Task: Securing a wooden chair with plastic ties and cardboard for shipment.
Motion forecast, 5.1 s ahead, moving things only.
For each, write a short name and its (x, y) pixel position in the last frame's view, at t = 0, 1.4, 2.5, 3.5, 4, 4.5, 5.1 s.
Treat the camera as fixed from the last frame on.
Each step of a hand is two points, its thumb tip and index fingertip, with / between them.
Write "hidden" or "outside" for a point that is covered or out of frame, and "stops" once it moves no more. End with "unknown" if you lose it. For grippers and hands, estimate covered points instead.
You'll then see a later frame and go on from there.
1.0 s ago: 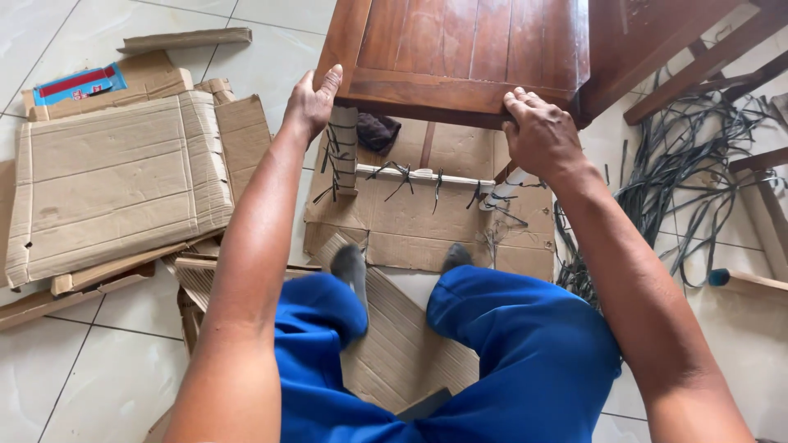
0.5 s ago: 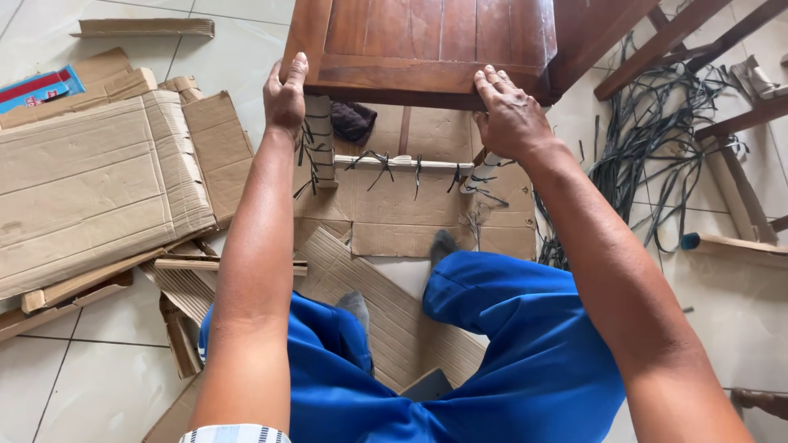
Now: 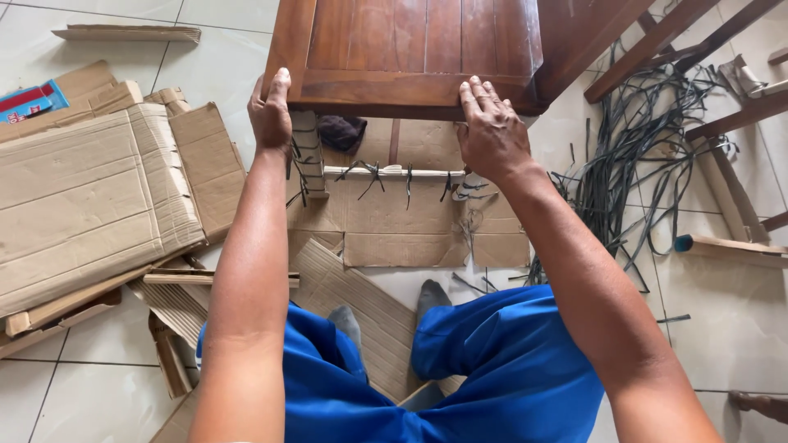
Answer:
wooden chair: (409, 59) (406, 57) (406, 55) (404, 54) (394, 44) (396, 25) (381, 13)
left hand: (281, 75)/(292, 71) (277, 75)/(287, 82) (275, 73)/(286, 78) (273, 71)/(287, 76) (257, 54)/(275, 63) (261, 29)/(264, 19) (247, 2)/outside
right hand: (462, 122)/(466, 84) (461, 128)/(463, 83) (461, 128)/(465, 81) (461, 123)/(466, 82) (457, 103)/(451, 73) (437, 86)/(433, 51) (402, 62)/(420, 24)

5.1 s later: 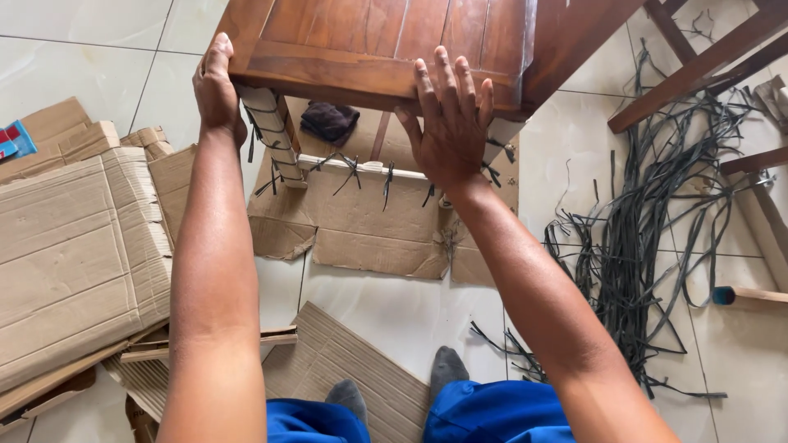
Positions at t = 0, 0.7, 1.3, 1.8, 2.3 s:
wooden chair: (376, 52) (421, 56) (422, 108) (449, 143) (467, 213)
left hand: (221, 45)/(228, 31) (343, 131)/(329, 115) (516, 267)/(450, 232) (587, 331)/(546, 287) outside/(607, 385)
right hand: (400, 106)/(420, 64) (507, 72)/(507, 39) (554, 126)/(569, 97) (580, 188)/(598, 156) (642, 276)/(653, 235)

